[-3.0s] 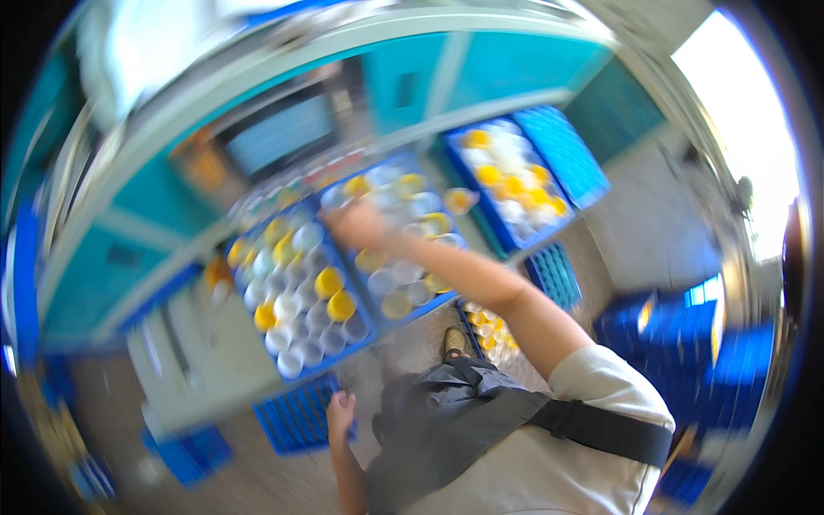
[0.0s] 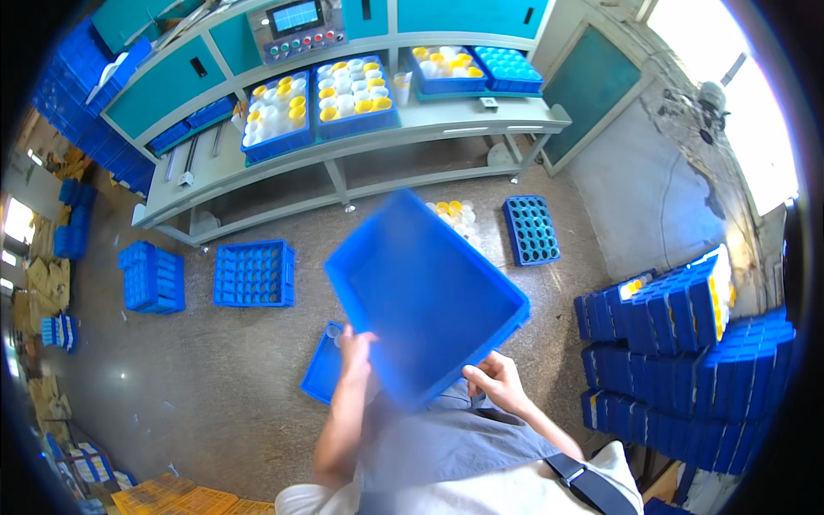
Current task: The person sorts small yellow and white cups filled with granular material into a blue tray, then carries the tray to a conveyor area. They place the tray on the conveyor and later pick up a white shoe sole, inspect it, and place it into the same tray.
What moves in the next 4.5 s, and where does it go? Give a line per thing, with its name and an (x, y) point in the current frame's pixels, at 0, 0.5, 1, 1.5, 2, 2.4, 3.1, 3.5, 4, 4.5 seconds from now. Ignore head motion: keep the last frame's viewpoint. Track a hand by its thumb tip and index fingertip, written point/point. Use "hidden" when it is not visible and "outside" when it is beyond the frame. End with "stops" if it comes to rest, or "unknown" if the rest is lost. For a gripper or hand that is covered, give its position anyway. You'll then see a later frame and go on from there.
blue plastic tray: (422, 296) (291, 229) (278, 159) (287, 160) (285, 159) (282, 145) (281, 140) (278, 127) stops
pair of filled cups, yellow and white: hidden (334, 103) (341, 115) (332, 101) (337, 106) (341, 82) (247, 101) stops
pair of filled yellow cups: hidden (372, 105) (372, 105) (372, 105) (372, 105) (372, 105) (372, 105) (377, 111) (371, 89) (277, 91)
left hand: (379, 336)/(372, 316) (252, 256)/(238, 236) (239, 172)/(232, 161) (245, 166)/(241, 157) (243, 160)/(239, 154) (250, 139)/(235, 130) (250, 121)/(242, 102) (342, 108)/(343, 109) (340, 100)/(340, 95) (284, 119)/(281, 116)
right hand: (472, 368)/(469, 366) (375, 151)/(375, 147) (344, 138)/(349, 131) (341, 117)/(344, 117) (348, 119)/(344, 119) (349, 93)/(344, 94) (250, 109)/(251, 110) (374, 124)/(379, 115) (368, 101)/(368, 93) (279, 102)/(279, 98)

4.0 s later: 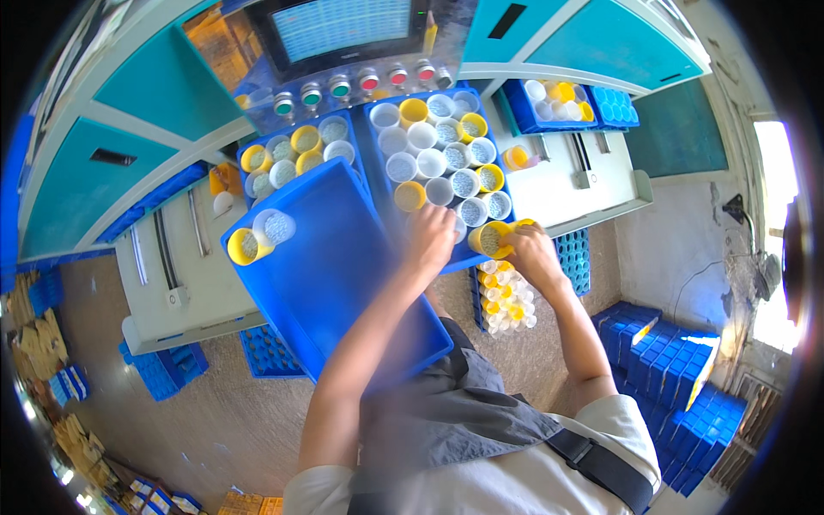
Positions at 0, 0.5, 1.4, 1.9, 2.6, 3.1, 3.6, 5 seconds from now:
pair of filled yellow cups: (507, 237) (318, 218) (313, 202) stops
pair of filled cups, yellow and white: (415, 203) (415, 203) (430, 213) (289, 296) (280, 265) (274, 274) stops
bunch of white filled cups: (407, 154) (407, 154) (409, 161) (416, 220) (343, 244) (339, 246) (335, 244) (335, 233)
left hand: (446, 232)/(444, 222) (351, 279)/(342, 269) (437, 229)/(433, 230) (290, 291)/(289, 296) (284, 257)/(279, 266) (347, 292)/(305, 279) (357, 282)/(322, 270) (334, 307)/(322, 289)
right hand: (500, 258)/(501, 241) (330, 244)/(325, 230) (405, 155)/(405, 150) (423, 241)/(423, 224) (334, 253)/(336, 247) (324, 276)/(322, 240) (362, 286)/(348, 274) (334, 243)/(314, 216)

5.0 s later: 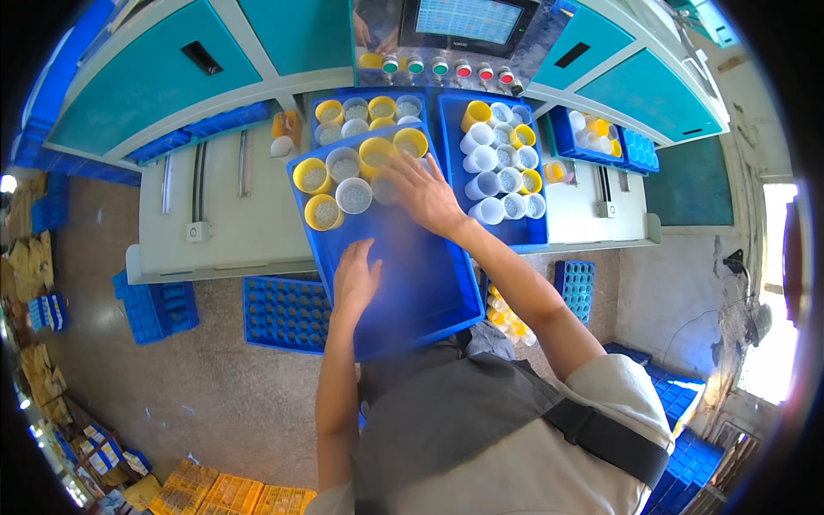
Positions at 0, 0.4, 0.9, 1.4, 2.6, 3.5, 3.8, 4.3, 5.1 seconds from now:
left hand: (378, 260)/(371, 239) (388, 205)/(376, 158) (384, 200)/(374, 153) (373, 222)/(349, 174) (321, 254)/(293, 225) (328, 253)/(305, 233) (381, 239)/(374, 241) (372, 223)/(366, 229) (372, 224)/(365, 225)
right hand: (398, 197)/(388, 166) (442, 250)/(456, 210) (456, 270)/(460, 233) (457, 268)/(462, 231) (452, 257)/(462, 224) (463, 82)/(474, 51) (463, 70)/(474, 41) (474, 67)/(486, 37) (479, 58)/(498, 29)

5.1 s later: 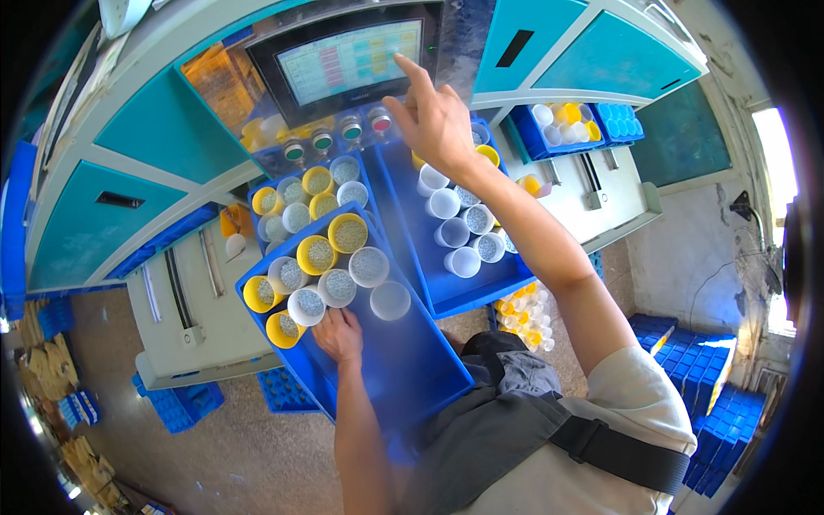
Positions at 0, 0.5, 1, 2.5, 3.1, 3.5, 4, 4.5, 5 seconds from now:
right hand: (392, 104)/(402, 57) (372, 124)/(377, 79) (355, 123)/(349, 74) (351, 131)/(351, 90) (374, 126)/(380, 83) (389, 118)/(401, 77) (372, 117)/(378, 76) (377, 105)/(384, 64) (381, 96)/(395, 52)

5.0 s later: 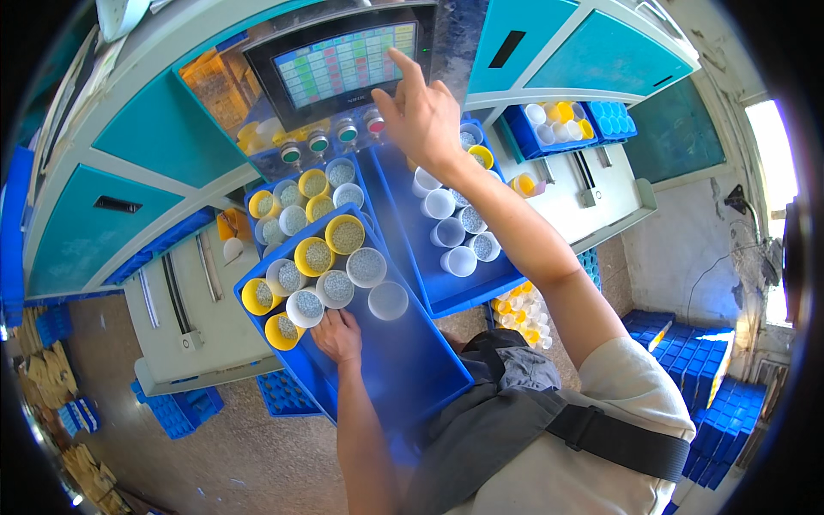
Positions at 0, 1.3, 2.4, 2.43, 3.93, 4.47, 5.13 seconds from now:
blue plastic tray: (354, 315) (356, 325) (459, 360) (455, 355) (451, 343) stops
blue plastic tray of cups: (304, 196) (304, 196) (304, 196) (304, 196) (327, 254) (343, 291) (357, 323)
bunch of filled cups, two yellow and two white: (331, 189) (331, 189) (331, 189) (331, 189) (331, 189) (331, 189) (355, 252)
left hand: (342, 308)/(336, 313) (310, 397)/(293, 396) (447, 443)/(428, 441) (447, 445)/(427, 443) (330, 328)/(339, 326) (349, 367)/(353, 365) (311, 338)/(303, 326)
right hand: (376, 98)/(389, 54) (429, 342)/(429, 317) (498, 369)/(501, 366) (494, 365)/(496, 362) (435, 263)/(436, 242) (409, 267)/(406, 254) (359, 259)/(352, 250)

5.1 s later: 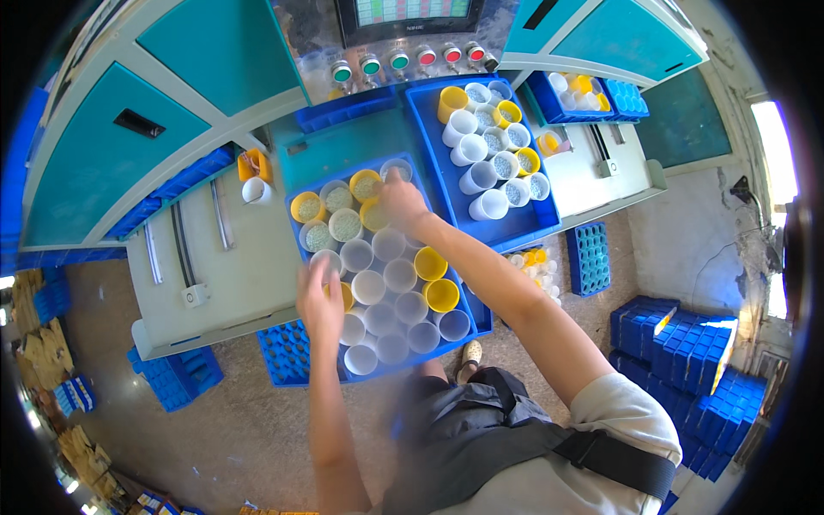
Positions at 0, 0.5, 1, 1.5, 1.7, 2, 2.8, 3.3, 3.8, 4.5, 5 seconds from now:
bunch of filled cups, one yellow and three white: (326, 215) (313, 205) (275, 157) (312, 151) (308, 156) (308, 156) (308, 156) (308, 156) (308, 156) (308, 155) (301, 157)
bunch of filled cups, two yellow and two white: (384, 193) (388, 185) (374, 125) (367, 135) (369, 133) (369, 133) (369, 133) (369, 133) (369, 133) (368, 136) (409, 141)
bunch of empty cups, yellow and white: (456, 113) (456, 113) (456, 113) (456, 113) (456, 113) (460, 108) (318, 223) (322, 221) (325, 222) (335, 215) (335, 215)
pair of empty white cups: (474, 165) (474, 165) (474, 165) (474, 165) (474, 165) (476, 161) (381, 191) (386, 207) stops
empty white cup: (489, 205) (489, 205) (489, 205) (489, 205) (489, 205) (489, 205) (489, 205) (485, 207) (387, 168) (383, 188) hidden
left hand: (336, 276)/(328, 263) (323, 216)/(320, 207) (285, 161)/(278, 153) (316, 156)/(311, 145) (343, 148)/(340, 138) (458, 108)/(460, 103) (315, 229)/(309, 228) (322, 228)/(315, 226) (329, 227)/(318, 232) (317, 177)/(309, 167) (307, 158)/(304, 151)
right hand: (388, 202)/(380, 193) (393, 194)/(382, 187) (373, 135)/(368, 122) (372, 144)/(373, 127) (441, 135)/(451, 125) (462, 182)/(477, 167) (387, 206)/(386, 205) (414, 216)/(418, 201) (417, 183)/(418, 181) (363, 149)/(356, 139) (408, 164)/(402, 145)

